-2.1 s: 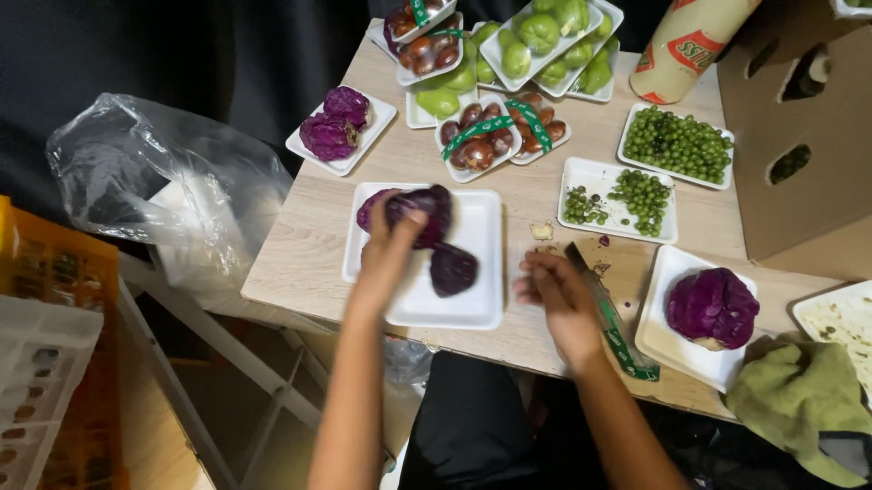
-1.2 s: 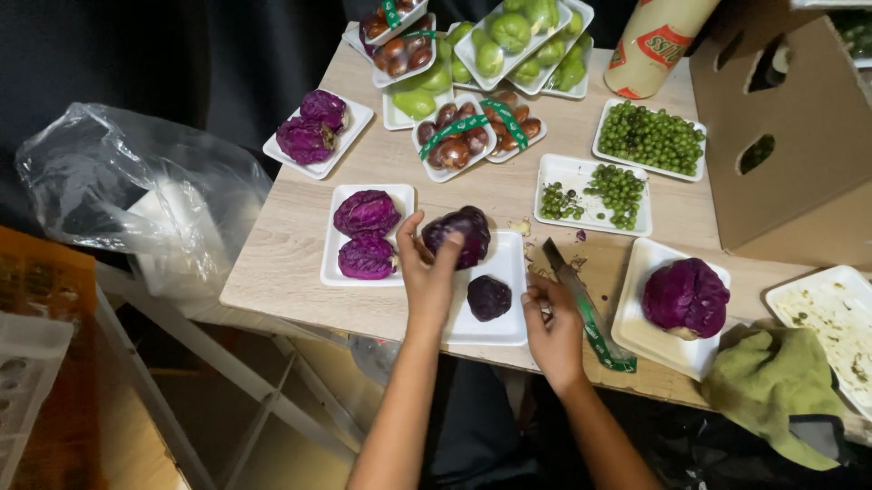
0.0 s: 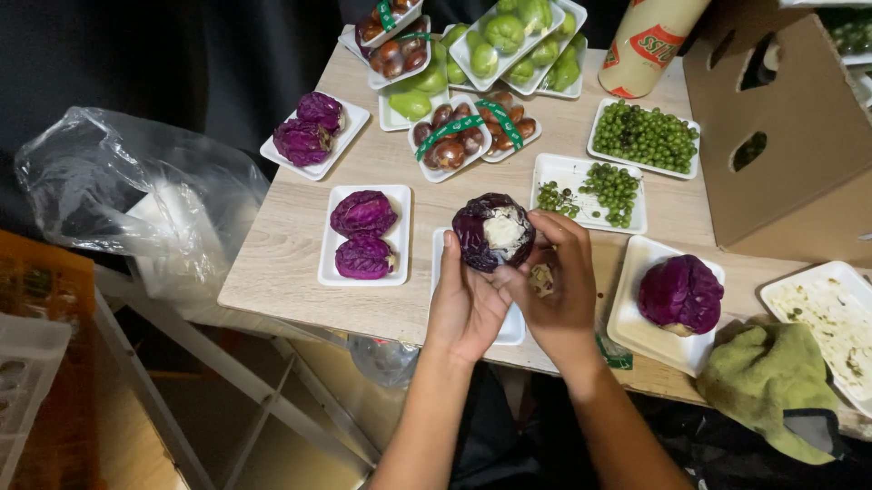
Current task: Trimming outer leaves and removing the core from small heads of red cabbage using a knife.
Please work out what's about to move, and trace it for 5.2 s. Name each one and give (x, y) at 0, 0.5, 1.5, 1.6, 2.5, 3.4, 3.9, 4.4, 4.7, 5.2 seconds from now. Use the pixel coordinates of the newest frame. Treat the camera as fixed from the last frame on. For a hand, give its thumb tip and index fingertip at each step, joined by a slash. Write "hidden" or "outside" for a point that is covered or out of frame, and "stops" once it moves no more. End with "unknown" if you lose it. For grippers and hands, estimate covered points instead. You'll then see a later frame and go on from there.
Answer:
larger dark red cabbage: (492, 233) (497, 235) (502, 240) (504, 240) (511, 252) (511, 253) (496, 247) (489, 247) (446, 232) (460, 247)
smaller dark red cabbage: (493, 300) (493, 300) (493, 300) (493, 300) (493, 300) (493, 300) (493, 300) (493, 300) (493, 300) (526, 257)
left hand: (446, 221)/(496, 223) (457, 232)/(503, 231) (460, 232)/(501, 232) (463, 233)/(501, 233) (473, 248)/(502, 240) (465, 243)/(512, 245) (450, 246)/(506, 243) (463, 259)/(465, 232) (447, 245)/(420, 235) (467, 262)/(432, 249)
right hand: (500, 266)/(532, 215) (538, 252)/(538, 214) (518, 263)/(536, 215) (517, 263)/(539, 216) (539, 247)/(545, 243) (552, 242)/(543, 239) (591, 242)/(590, 262) (562, 264)/(562, 249) (493, 297)/(509, 256) (547, 251)/(533, 233)

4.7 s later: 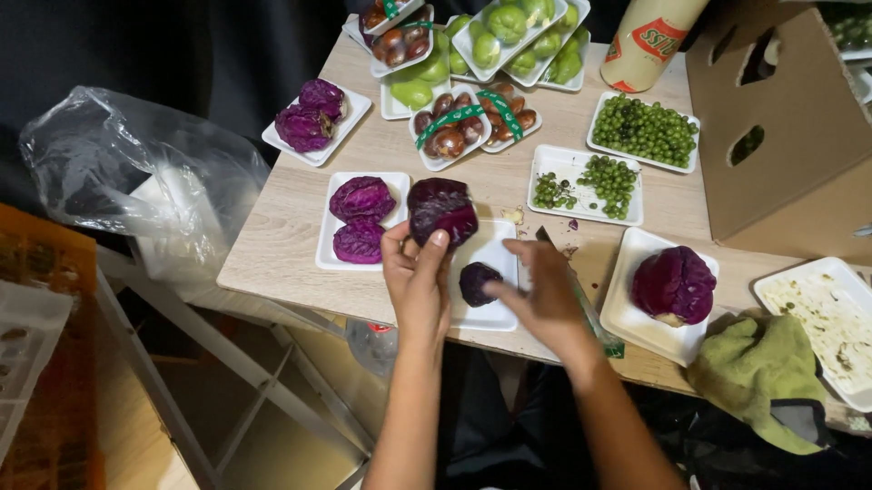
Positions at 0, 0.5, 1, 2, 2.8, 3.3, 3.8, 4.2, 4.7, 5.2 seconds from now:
larger dark red cabbage: (441, 212) (457, 231) (469, 240) stops
smaller dark red cabbage: (478, 283) (520, 240) (531, 263) (493, 284) (572, 249) (571, 266) (580, 279) (586, 275) (594, 270) (595, 275)
left hand: (444, 230)/(418, 220) (464, 250)/(430, 236) (481, 258)/(451, 239) (483, 283)/(479, 231) (537, 240)/(540, 237) (555, 249)/(546, 232) (542, 232)/(540, 241) (554, 224)/(550, 225) (556, 235)/(549, 233) (525, 199)/(525, 207)
right hand: (489, 285)/(506, 245) (543, 240)/(530, 222) (564, 254)/(515, 221) (491, 306)/(546, 211) (532, 265)/(581, 195) (550, 267)/(599, 200) (554, 271)/(599, 202) (578, 278)/(593, 206) (620, 257)/(579, 224) (613, 242)/(579, 254)

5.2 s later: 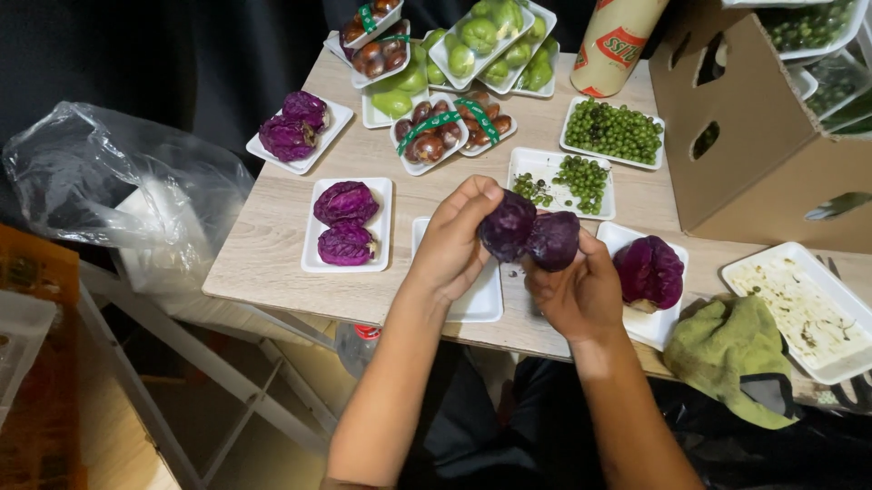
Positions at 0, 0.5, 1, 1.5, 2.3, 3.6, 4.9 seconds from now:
smaller dark red cabbage: (553, 240) (548, 236) (572, 234) (607, 238) (558, 240) (521, 229) (489, 213)
knife with green handle: (563, 303) (563, 303) (563, 303) (563, 303) (563, 303) (563, 303) (574, 272)
red cabbage leaf: (507, 225) (494, 217) (492, 215) (536, 232) hidden hidden hidden
left hand: (498, 190)/(499, 197) (489, 174)/(483, 199) (477, 172)/(480, 188) (542, 213)/(537, 214) (554, 253)/(546, 214) (482, 205)/(559, 211) (452, 194)/(517, 188)
right hand: (584, 229)/(552, 241) (583, 229)/(548, 233) (611, 226)/(548, 208) (646, 228)/(589, 221) (536, 275)/(600, 205) (546, 246)/(554, 229) (566, 255)/(559, 222)

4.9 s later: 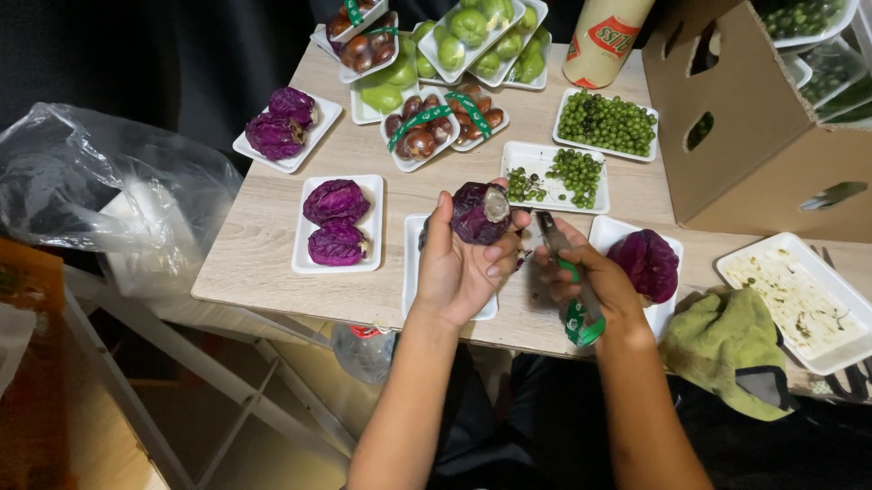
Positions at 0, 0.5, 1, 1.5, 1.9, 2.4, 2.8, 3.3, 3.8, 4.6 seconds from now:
smaller dark red cabbage: (481, 212) (485, 221) (493, 228) (492, 230) (487, 236) (495, 239) (502, 243) (506, 249) (507, 254) (501, 245)
knife with green handle: (568, 276) (574, 286) (545, 287) (534, 280) (531, 277) (539, 270) (555, 266) (569, 254) (586, 250) (557, 302)
left hand: (442, 194)/(509, 187) (448, 200)/(517, 194) (461, 200)/(525, 215) (460, 204)/(518, 221) (457, 218)/(503, 229) (467, 217)/(511, 217) (475, 220)/(522, 218) (485, 202)/(532, 250) (487, 210)/(518, 236) (479, 206)/(537, 229)
right hand: (560, 252)/(553, 219) (582, 255)/(589, 192) (520, 305)/(524, 224) (517, 292)/(512, 230) (508, 286)/(500, 231) (517, 278)/(516, 206) (527, 274)/(520, 223) (551, 275)/(523, 217) (541, 268)/(523, 218) (541, 246)/(520, 234)

